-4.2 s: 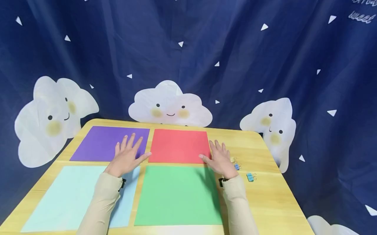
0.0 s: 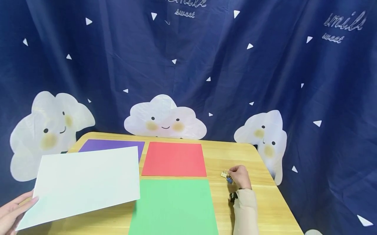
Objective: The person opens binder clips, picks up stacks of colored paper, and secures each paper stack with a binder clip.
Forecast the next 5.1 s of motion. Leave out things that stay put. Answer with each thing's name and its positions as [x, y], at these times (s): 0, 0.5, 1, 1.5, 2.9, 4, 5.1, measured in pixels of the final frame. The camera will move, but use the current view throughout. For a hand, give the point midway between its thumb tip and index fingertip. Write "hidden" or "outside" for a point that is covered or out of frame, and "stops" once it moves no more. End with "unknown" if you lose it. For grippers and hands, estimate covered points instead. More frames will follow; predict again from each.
light blue paper stack: hidden hidden [146, 158] [152, 161] [157, 164] [158, 165] [160, 166]
yellow binder clip: [224, 175] [223, 174] [224, 174] [224, 169] [207, 160] [199, 162] [198, 162]
right hand: [228, 172] [224, 174] [225, 172] [227, 166] [213, 162] [207, 165] [206, 165]

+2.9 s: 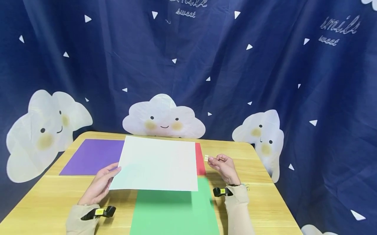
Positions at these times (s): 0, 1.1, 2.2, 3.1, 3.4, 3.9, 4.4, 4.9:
yellow binder clip: [207, 159] [199, 161] stops
right hand: [213, 161] [208, 164] [206, 164] [202, 161] [199, 159] stops

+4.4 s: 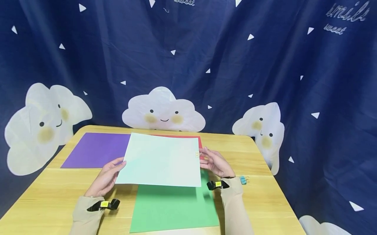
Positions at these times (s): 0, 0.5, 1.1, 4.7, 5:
light blue paper stack: [161, 161] [160, 162] [149, 166] [81, 203] [82, 201]
yellow binder clip: [197, 155] [197, 154] [187, 157] [129, 192] [129, 190]
left hand: [123, 162] [122, 163] [108, 168] [25, 206] [23, 205]
right hand: [199, 150] [198, 151] [189, 153] [128, 186] [129, 184]

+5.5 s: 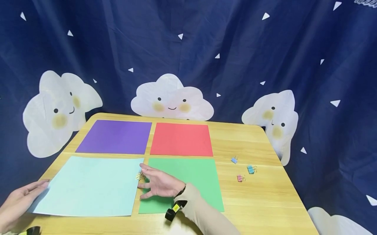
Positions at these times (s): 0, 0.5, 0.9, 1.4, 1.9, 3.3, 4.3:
left hand: [40, 182] [37, 183] [44, 175] [74, 161] [106, 150] [82, 145] [83, 147]

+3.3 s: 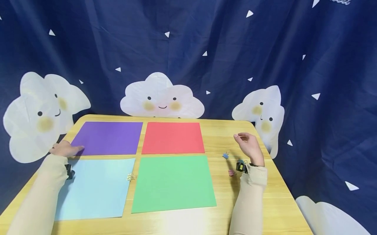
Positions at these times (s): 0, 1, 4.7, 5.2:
purple paper stack: [107, 138] [106, 138] hidden [119, 128]
teal binder clip: [240, 164] [240, 164] [242, 157] [241, 155]
right hand: [235, 134] [234, 153] [246, 154] [245, 153]

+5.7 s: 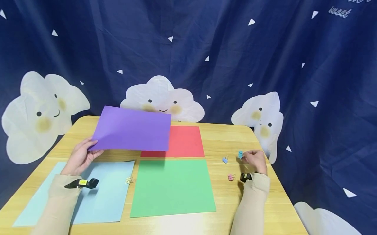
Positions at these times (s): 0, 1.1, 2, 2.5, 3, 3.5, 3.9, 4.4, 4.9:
purple paper stack: [133, 130] [148, 135] [153, 137] [154, 138] [154, 138] [155, 138] [156, 138] [157, 139] [159, 139]
teal binder clip: [240, 155] [227, 140] [208, 137] [201, 138] [197, 138] [195, 139] stops
left hand: [94, 140] [110, 143] [115, 145] [116, 145] [116, 146] [117, 145] [117, 145] [119, 146] [121, 146]
right hand: [244, 156] [230, 139] [212, 136] [205, 138] [200, 139] stops

